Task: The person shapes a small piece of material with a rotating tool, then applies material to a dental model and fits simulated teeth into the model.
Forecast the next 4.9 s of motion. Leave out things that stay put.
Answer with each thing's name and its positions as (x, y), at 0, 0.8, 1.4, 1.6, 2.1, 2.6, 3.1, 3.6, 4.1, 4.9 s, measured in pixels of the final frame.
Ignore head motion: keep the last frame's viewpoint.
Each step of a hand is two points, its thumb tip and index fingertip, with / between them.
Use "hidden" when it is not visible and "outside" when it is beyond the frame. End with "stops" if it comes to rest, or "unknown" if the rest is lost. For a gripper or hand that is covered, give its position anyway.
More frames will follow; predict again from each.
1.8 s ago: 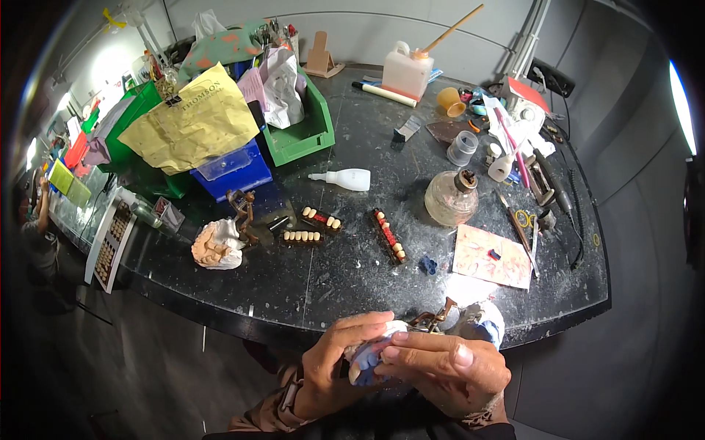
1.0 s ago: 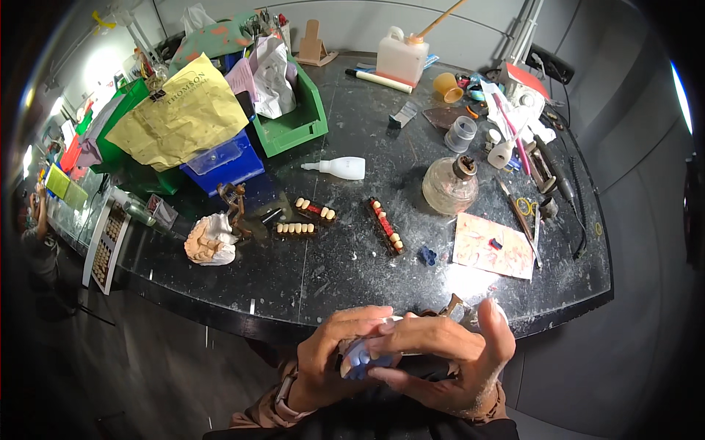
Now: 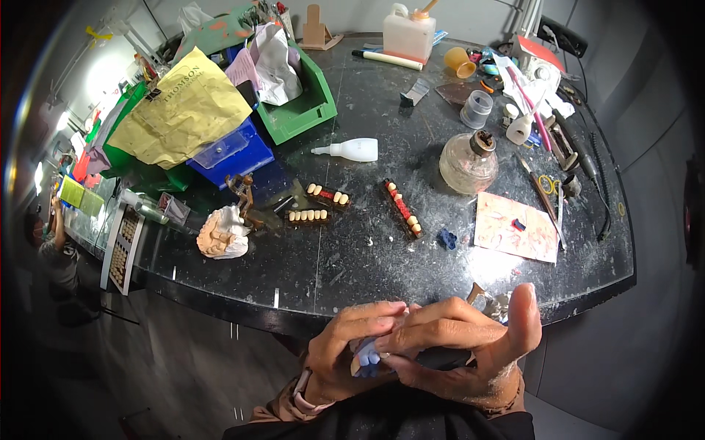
white and blue dental model on a hinged metal articulator: (369, 356) (370, 358) (371, 359) (373, 360) (370, 357) (377, 360) (401, 341) (430, 313) (444, 369) (445, 394)
left hand: (419, 353)/(385, 318) (407, 368)/(391, 325) (407, 360)/(388, 326) (411, 361)/(393, 324) (409, 360)/(397, 324) (410, 364)/(398, 326) (417, 357)/(398, 319) (415, 339)/(387, 284) (441, 372)/(427, 304) outside/(422, 324)
right hand: (392, 355)/(538, 270) (394, 357)/(551, 250) (388, 362)/(439, 280) (388, 362)/(503, 277) (392, 363)/(520, 273) (387, 371)/(455, 291) (478, 408)/(548, 315) (489, 372)/(515, 283) (405, 417)/(511, 364) (430, 411)/(477, 417)

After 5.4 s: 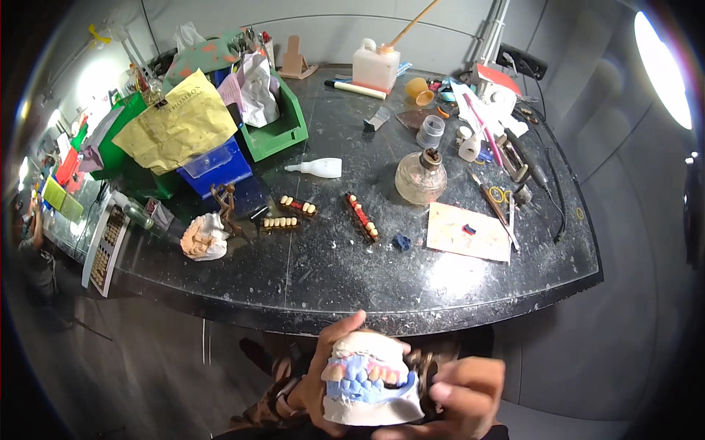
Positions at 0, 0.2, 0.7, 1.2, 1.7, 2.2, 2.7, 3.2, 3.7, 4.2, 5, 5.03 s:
white and blue dental model on a hinged metal articulator: (371, 378) (356, 388) (352, 389) (346, 388) (341, 390) (341, 395) (334, 387) stops
left hand: (367, 394)/(365, 323) (339, 378)/(346, 330) (346, 380)/(348, 339) (325, 372)/(348, 327) (268, 418)/(355, 342) (278, 409)/(367, 348) unknown
right hand: (356, 423)/(413, 382) (356, 429)/(376, 364) (368, 433)/(376, 372) (365, 433)/(381, 377) (378, 397)/(379, 381) (395, 403)/(377, 391) (370, 413)/(369, 386) (365, 419)/(361, 395) (370, 428)/(378, 396) (370, 431)/(377, 401) (365, 429)/(372, 410) (365, 429)/(372, 410)

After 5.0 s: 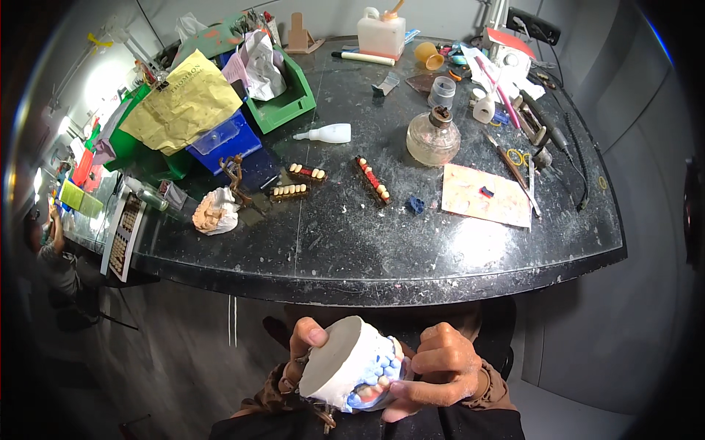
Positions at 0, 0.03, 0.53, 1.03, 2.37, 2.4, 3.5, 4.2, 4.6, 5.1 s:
white and blue dental model on a hinged metal articulator: (351, 365) (351, 366) (352, 368) (347, 377) (348, 383) (349, 382) (375, 362) (385, 377) (391, 385) (388, 383)
right hand: (377, 413)/(387, 392) (377, 413)/(387, 392) (378, 416)/(387, 395) (383, 437)/(398, 401) outside/(382, 421) outside/(386, 418) (370, 421)/(419, 418) (417, 415)/(425, 422) (420, 423)/(419, 433) (423, 423)/(423, 432)

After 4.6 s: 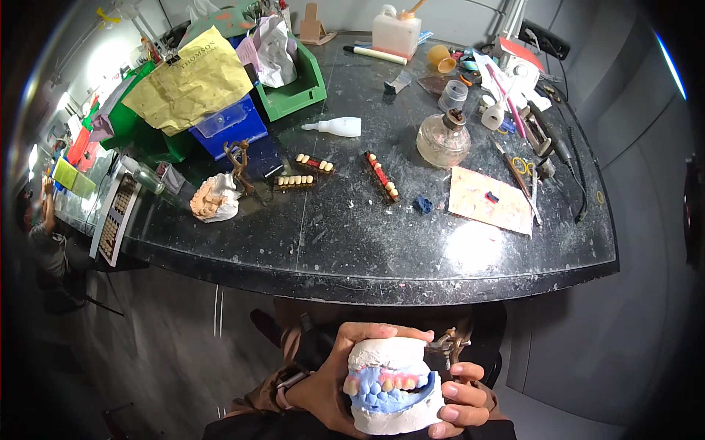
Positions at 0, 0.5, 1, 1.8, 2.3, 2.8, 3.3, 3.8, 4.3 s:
left hand: (353, 330)/(413, 336) (318, 398)/(388, 326) (325, 383)/(392, 327) (347, 358)/(391, 330) (353, 397)/(386, 336) (414, 404)/(384, 348) outside/(388, 347) (389, 438)/(379, 341) outside/(381, 337)
right hand: (421, 423)/(423, 433) (424, 424)/(427, 432) (422, 425)/(425, 431) (425, 424)/(436, 428) (417, 419)/(432, 429) (415, 423)/(431, 406) (395, 435)/(387, 385) (389, 431)/(385, 384) (385, 433)/(383, 381)

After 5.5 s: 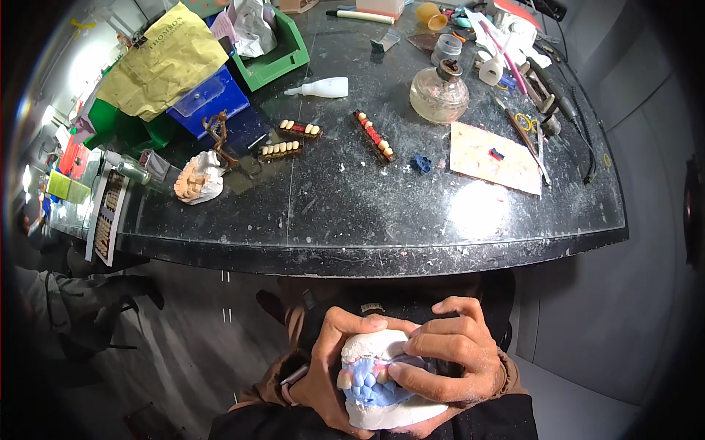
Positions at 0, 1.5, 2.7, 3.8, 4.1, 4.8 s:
white and blue dental model on a hinged metal articulator: (384, 378) (388, 369) (409, 389) (378, 393) (374, 400) (380, 381)
left hand: (383, 434)/(376, 325) (399, 428)/(378, 318) (408, 438)/(403, 345) (407, 428)/(375, 393) outside/(364, 355) (382, 421)/(387, 326)
right hand: (394, 414)/(386, 377) (415, 387)/(422, 388) outside/(468, 395) outside/(413, 410) (460, 413)/(503, 375) (486, 346)/(529, 319)

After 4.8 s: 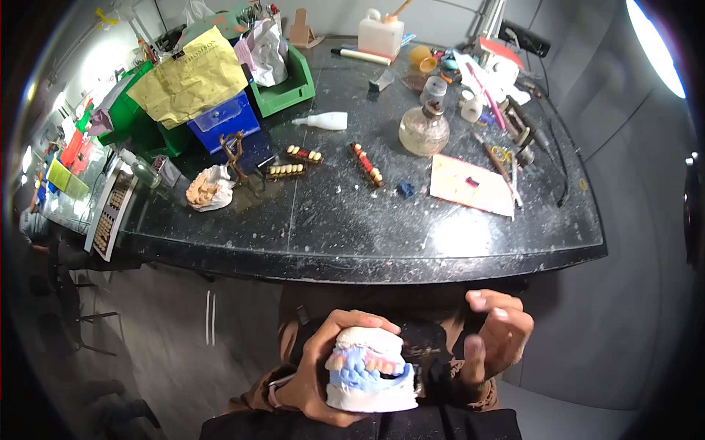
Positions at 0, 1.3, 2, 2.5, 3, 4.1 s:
white and blue dental model on a hinged metal articulator: (369, 370) (316, 344) (328, 352) (336, 359) (325, 357) (326, 353)
flat silver metal carving knife: (514, 173) (527, 161) (539, 272) (443, 352) (394, 389) (386, 384)
left hand: (371, 411)/(376, 319) (278, 383)/(327, 281) (281, 357)/(357, 302) (300, 380)/(365, 307) (299, 392)/(304, 300) (322, 419)/(290, 300)
right hand: (464, 336)/(500, 310) (535, 168)/(540, 170) (551, 287)/(554, 236) (424, 380)/(444, 354) (394, 398)/(385, 387) (375, 383)/(375, 369)

